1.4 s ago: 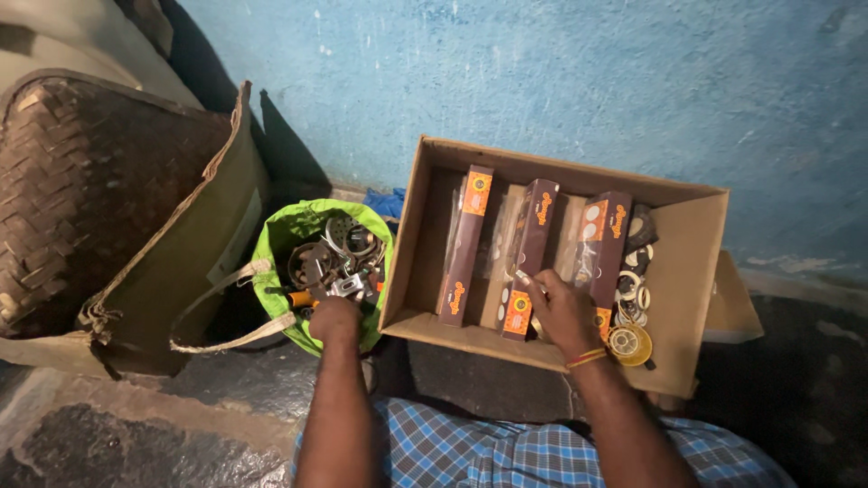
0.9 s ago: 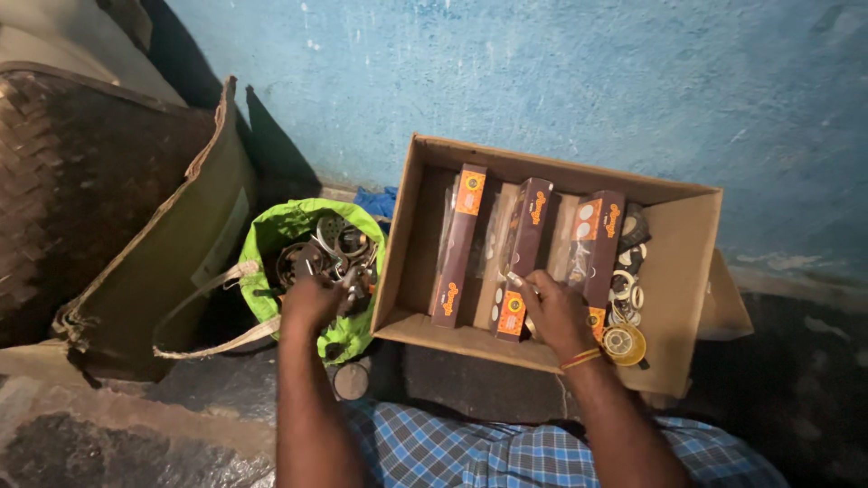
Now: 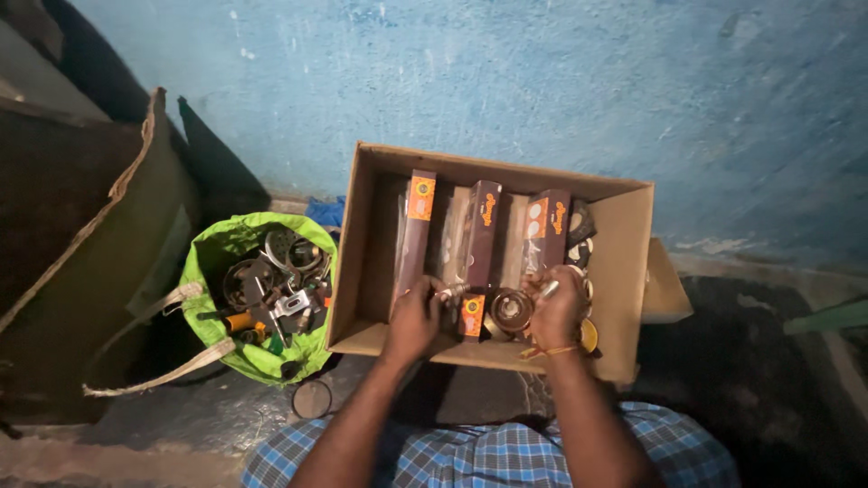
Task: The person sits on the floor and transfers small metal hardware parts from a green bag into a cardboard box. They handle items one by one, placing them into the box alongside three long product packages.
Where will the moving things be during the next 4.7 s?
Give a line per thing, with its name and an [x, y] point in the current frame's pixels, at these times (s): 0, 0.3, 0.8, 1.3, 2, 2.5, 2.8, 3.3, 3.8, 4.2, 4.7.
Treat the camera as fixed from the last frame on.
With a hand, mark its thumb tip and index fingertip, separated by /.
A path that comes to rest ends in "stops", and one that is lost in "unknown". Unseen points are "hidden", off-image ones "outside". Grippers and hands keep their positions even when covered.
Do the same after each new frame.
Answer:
spark plug with white ceramic tip: [547, 290] [516, 299] hidden hidden hidden hidden [534, 282] [543, 273] [524, 268] hidden hidden
spark plug with metal body: [446, 293] [464, 302] [463, 307] [467, 303] [530, 264] [526, 269] hidden hidden hidden hidden hidden
left hand: [437, 295]/[438, 288] [442, 296]/[446, 291] [445, 301]/[449, 295] [454, 302]/[455, 296] [449, 303]/[449, 300] [449, 305]/[449, 301] [451, 304]/[448, 301] [452, 305]/[448, 304] [453, 306]/[448, 304] [453, 308]/[449, 306] [452, 300]/[448, 301]
right hand: [555, 271]/[552, 269] [510, 276]/[504, 283] [471, 310]/[467, 305] [479, 303]/[475, 308] [529, 268]/[537, 259] [524, 274]/[531, 269] [520, 277]/[526, 277] [532, 264]/[538, 260] [516, 277]/[526, 260] [527, 275]/[535, 247] [527, 270]/[526, 258]

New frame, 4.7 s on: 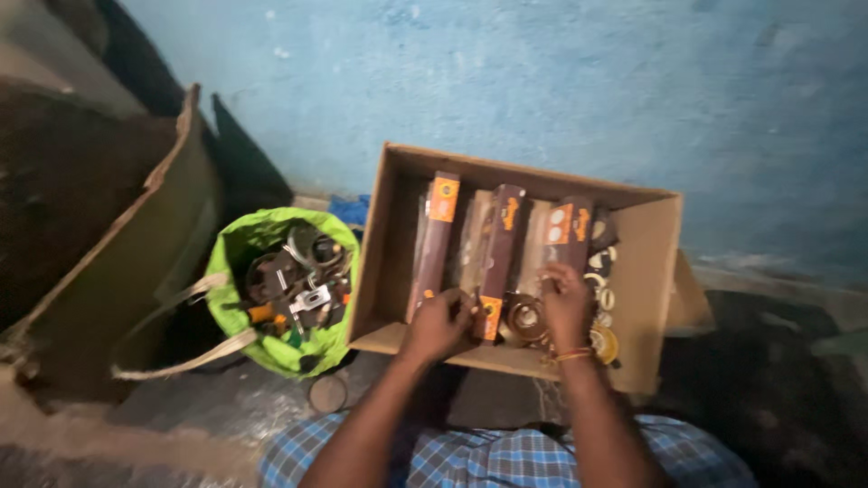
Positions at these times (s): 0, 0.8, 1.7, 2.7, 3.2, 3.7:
spark plug with white ceramic tip: hidden hidden [409, 264] [544, 279] hidden hidden
left hand: [471, 303]/[467, 304] [295, 308]/[283, 308] [403, 279]/[389, 272] [480, 314]/[475, 305] [480, 327]/[474, 320] [477, 305]/[475, 292]
right hand: [546, 277]/[546, 265] [535, 278]/[535, 265] [521, 275]/[518, 267] [537, 281]/[536, 267] [548, 274]/[552, 258] [547, 271]/[550, 259]

